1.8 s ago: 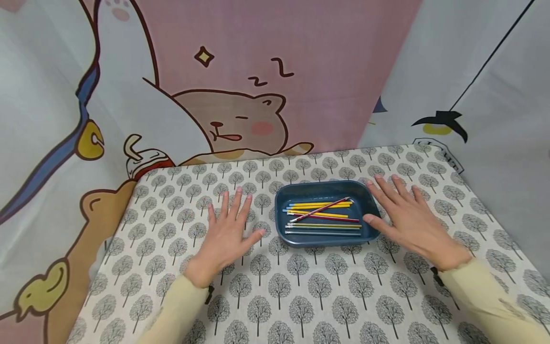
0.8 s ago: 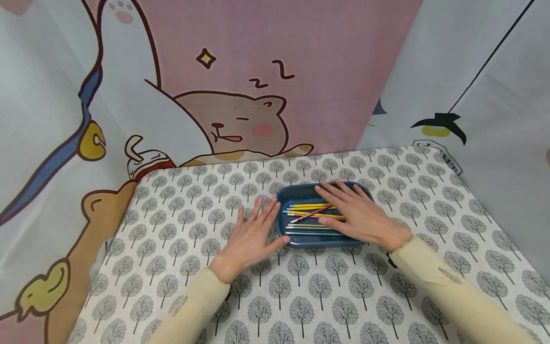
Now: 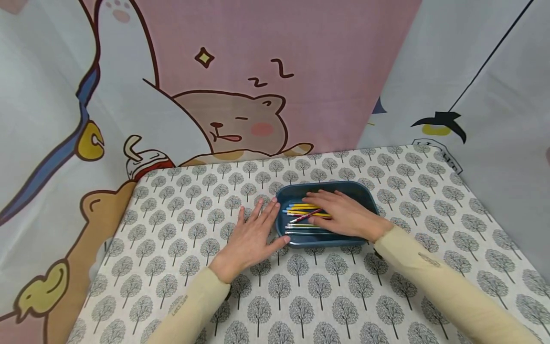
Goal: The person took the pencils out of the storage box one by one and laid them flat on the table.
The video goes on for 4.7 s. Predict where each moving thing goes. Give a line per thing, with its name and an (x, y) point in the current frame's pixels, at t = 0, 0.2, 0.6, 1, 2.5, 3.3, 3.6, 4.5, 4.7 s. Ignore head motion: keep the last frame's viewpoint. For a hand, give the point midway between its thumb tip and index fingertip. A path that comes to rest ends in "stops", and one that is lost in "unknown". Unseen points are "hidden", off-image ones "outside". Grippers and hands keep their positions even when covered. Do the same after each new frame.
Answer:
red pencil: (320, 209) (320, 209) (319, 210) (320, 211) (333, 212) (357, 207) (370, 207) (409, 202) (410, 201)
right hand: (312, 210) (311, 212) (311, 217) (313, 219) (327, 214) (354, 209) (368, 210) (404, 204) (405, 202)

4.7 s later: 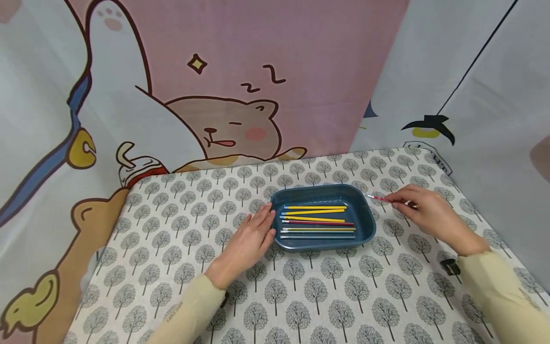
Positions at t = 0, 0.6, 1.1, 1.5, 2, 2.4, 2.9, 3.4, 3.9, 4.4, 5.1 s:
right hand: (397, 204) (395, 198) (393, 195) (392, 198) (392, 201) (394, 203) (393, 204) (398, 202) (378, 190) (336, 197) (306, 201)

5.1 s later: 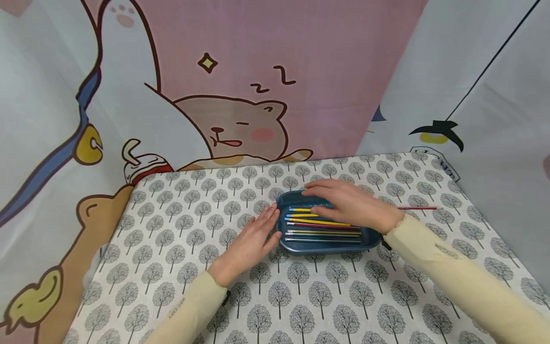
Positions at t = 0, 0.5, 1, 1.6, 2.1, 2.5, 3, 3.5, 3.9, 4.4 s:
right hand: (313, 204) (303, 204) (305, 208) (305, 214) (306, 216) (307, 218) (309, 220) (308, 220) (308, 217) (309, 210)

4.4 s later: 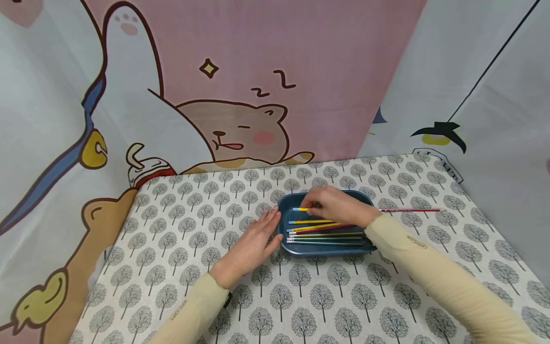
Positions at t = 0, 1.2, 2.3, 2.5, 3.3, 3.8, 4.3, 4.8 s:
yellow pencil with blue eraser: (326, 211) (343, 200) (381, 201) (389, 202) (412, 208) (414, 212) stops
right hand: (310, 212) (327, 199) (368, 199) (377, 199) (398, 208) (402, 212) (399, 216) (394, 216)

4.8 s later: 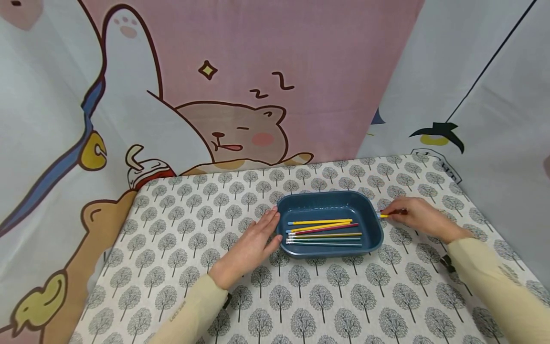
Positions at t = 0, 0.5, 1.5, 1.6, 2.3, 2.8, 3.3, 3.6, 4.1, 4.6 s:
right hand: (393, 217) (392, 217) (391, 217) (391, 217) (396, 210) (396, 198) (372, 194) (352, 195) (324, 196) (308, 200)

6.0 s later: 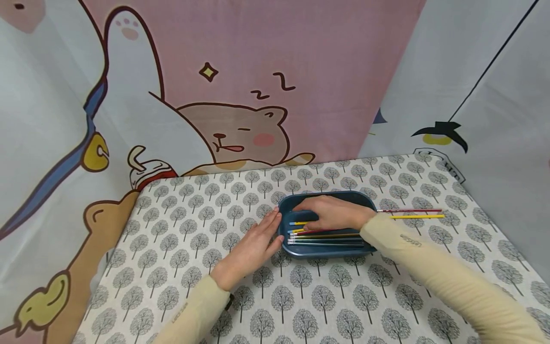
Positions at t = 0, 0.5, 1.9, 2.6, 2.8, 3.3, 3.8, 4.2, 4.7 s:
yellow pencil with blue eraser: (322, 222) (322, 222) (322, 227) (325, 219) (326, 217) (328, 212) (337, 208) (351, 207) (371, 207)
right hand: (304, 219) (306, 224) (312, 230) (311, 221) (312, 219) (315, 212) (325, 207) (340, 208) (360, 207)

